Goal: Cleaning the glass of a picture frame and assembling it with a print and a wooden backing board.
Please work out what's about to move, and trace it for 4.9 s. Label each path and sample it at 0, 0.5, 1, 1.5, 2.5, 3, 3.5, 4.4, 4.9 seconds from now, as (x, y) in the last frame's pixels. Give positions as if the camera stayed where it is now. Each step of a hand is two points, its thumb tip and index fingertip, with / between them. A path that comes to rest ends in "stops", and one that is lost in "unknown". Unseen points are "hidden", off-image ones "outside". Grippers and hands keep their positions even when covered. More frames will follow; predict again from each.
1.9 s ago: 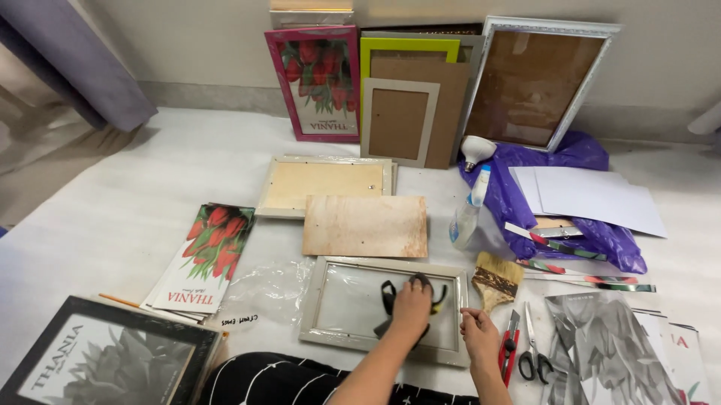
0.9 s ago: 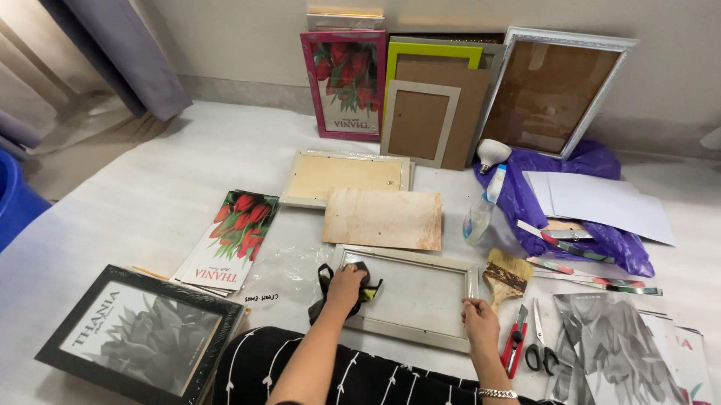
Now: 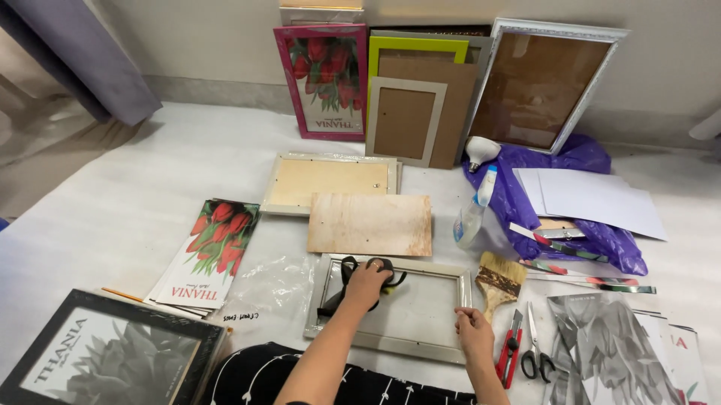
black and yellow cloth: (360, 283) (380, 290) (396, 319) (409, 316) (417, 289) (414, 328) (396, 315) (357, 311) (337, 316)
left hand: (377, 282)/(390, 274) (394, 293)/(410, 290) (412, 326)/(428, 329) (428, 323)/(441, 322) (443, 292)/(448, 284) (437, 343)/(447, 340) (409, 322)/(426, 324) (361, 315)/(383, 314) (342, 327)/(361, 311)

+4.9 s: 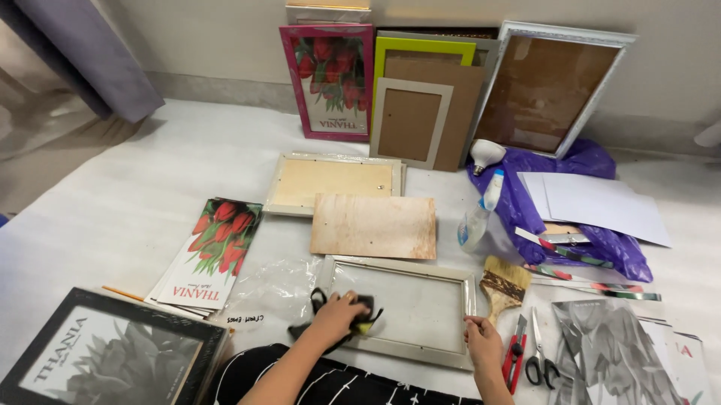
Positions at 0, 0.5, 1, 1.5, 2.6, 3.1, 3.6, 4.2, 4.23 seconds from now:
black and yellow cloth: (340, 317) (342, 285) (334, 310) (335, 327) (333, 336) (339, 307) (342, 306) (366, 315) (369, 309)
left hand: (345, 328)/(364, 312) (356, 278)/(359, 269) (348, 305)/(345, 285) (353, 316)/(347, 309) (347, 328)/(342, 323) (348, 298)/(349, 289) (350, 302)/(363, 292) (379, 317)/(397, 315) (381, 309)/(398, 306)

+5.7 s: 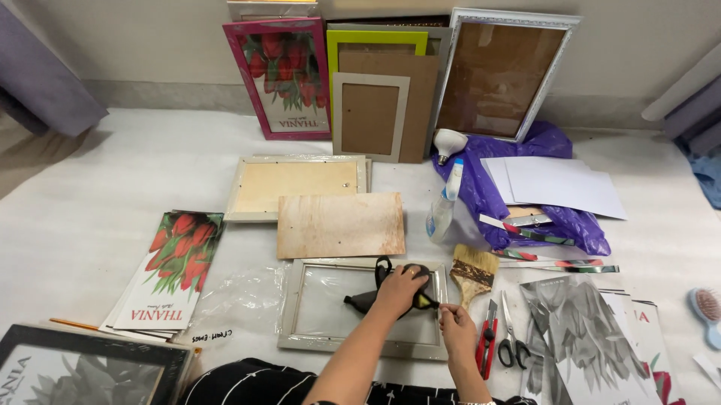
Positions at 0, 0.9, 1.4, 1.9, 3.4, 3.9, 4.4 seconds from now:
black and yellow cloth: (394, 289) (405, 302) (311, 301) (402, 311) (336, 323) (223, 308) (197, 314)
left hand: (411, 287)/(424, 277) (426, 296)/(430, 282) (326, 295)/(323, 270) (421, 296)/(419, 283) (348, 322)/(362, 314) (199, 309)/(206, 279) (200, 279)/(194, 268)
right hand: (446, 312)/(439, 308) (448, 311)/(442, 309) (450, 314)/(443, 311) (451, 310)/(445, 306) (454, 313)/(448, 311) (390, 322)/(391, 316) (240, 323)/(242, 318)

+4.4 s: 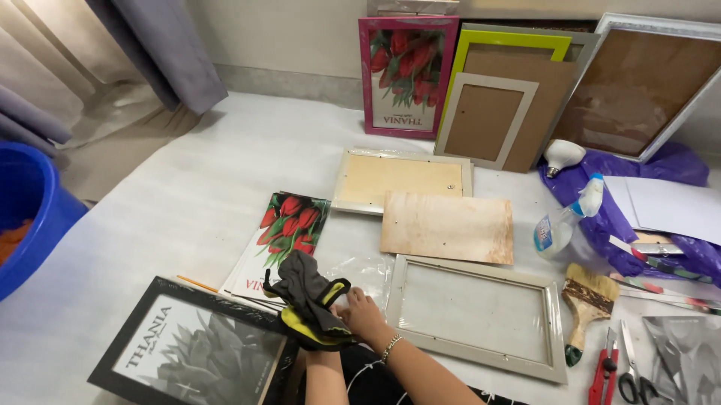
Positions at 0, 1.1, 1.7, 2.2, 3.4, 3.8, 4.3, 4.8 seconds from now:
black and yellow cloth: (308, 299) (333, 287) (348, 288) (346, 289) (335, 301) stops
grey tulip print with white back: (689, 362) (689, 362) outside outside (460, 314) (456, 307) stops
clear plastic sheet with handwriting: (355, 281) (343, 268) (359, 268) (353, 264) (333, 269) stops
left hand: (316, 266)/(307, 253) (342, 289)/(332, 271) (359, 289)/(353, 269) (364, 289)/(362, 270) (402, 301)/(399, 292) (397, 326)/(398, 296) (407, 336)/(411, 319) (406, 333)/(408, 308)
right hand: (337, 313)/(336, 308) (554, 360)/(547, 341) (638, 363)/(671, 351) (688, 365)/(683, 364) (494, 345)/(498, 347) (518, 349)/(533, 352) (486, 346)/(496, 332) (479, 350)/(487, 333)

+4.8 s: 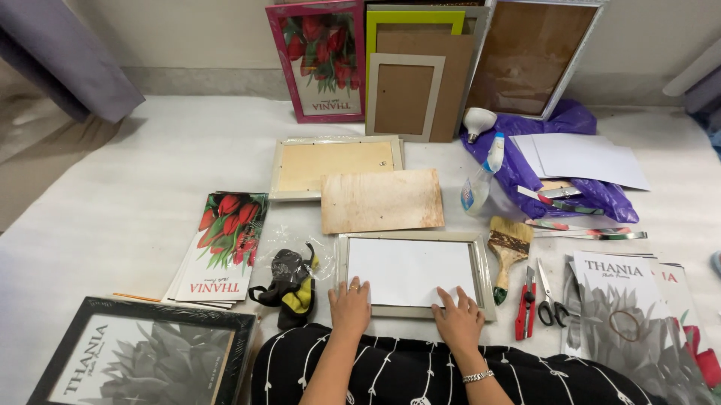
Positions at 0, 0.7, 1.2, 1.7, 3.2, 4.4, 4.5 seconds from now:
clear plastic sheet with handwriting: (287, 256) (287, 256) (287, 256) (289, 255) (373, 235) (412, 265) (411, 267)
left hand: (367, 305)/(366, 282) (369, 308)/(367, 283) (280, 264)/(263, 256) (264, 271)/(258, 272) (377, 247)/(382, 237) (339, 285)/(344, 275) (347, 297)/(347, 281)
right hand: (433, 306)/(439, 290) (425, 309)/(432, 288) (421, 319)/(431, 292) (425, 326)/(432, 293) (451, 292)/(448, 278) (454, 293)/(455, 274) (455, 295)/(456, 275)

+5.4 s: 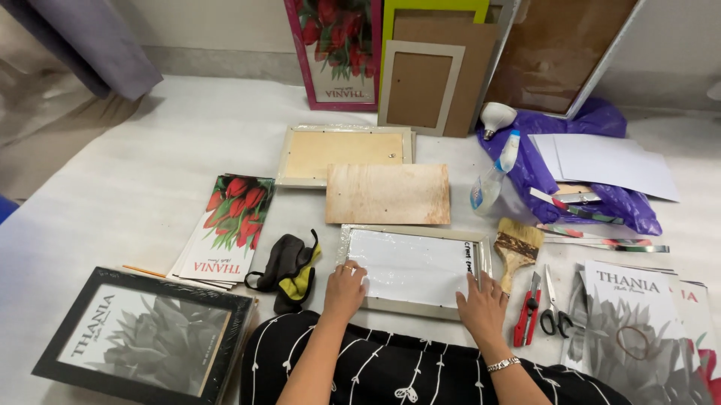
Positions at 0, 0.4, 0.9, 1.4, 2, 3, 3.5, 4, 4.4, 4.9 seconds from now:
clear plastic sheet with handwriting: (409, 266) (410, 264) (412, 264) (462, 265) stops
wooden backing board: (388, 194) (388, 194) (388, 194) (389, 197) (399, 255) (364, 257) (370, 256) (379, 256) (379, 258) (387, 259)
left hand: (359, 287)/(364, 273) (372, 293)/(379, 267) (374, 250)/(373, 233) (328, 203)/(331, 199) (329, 237)/(327, 235) (297, 254)/(293, 241) (306, 246)/(305, 236) (316, 244)/(312, 236) (317, 248)/(314, 240) (342, 257)/(319, 234)
right hand: (459, 294)/(471, 276) (454, 294)/(462, 272) (457, 291)/(463, 272) (459, 290)/(468, 273) (501, 264)/(460, 275) (459, 289)/(463, 270) (462, 290)/(466, 271) (462, 286)/(466, 272) (454, 283)/(469, 264) (443, 286)/(458, 265)

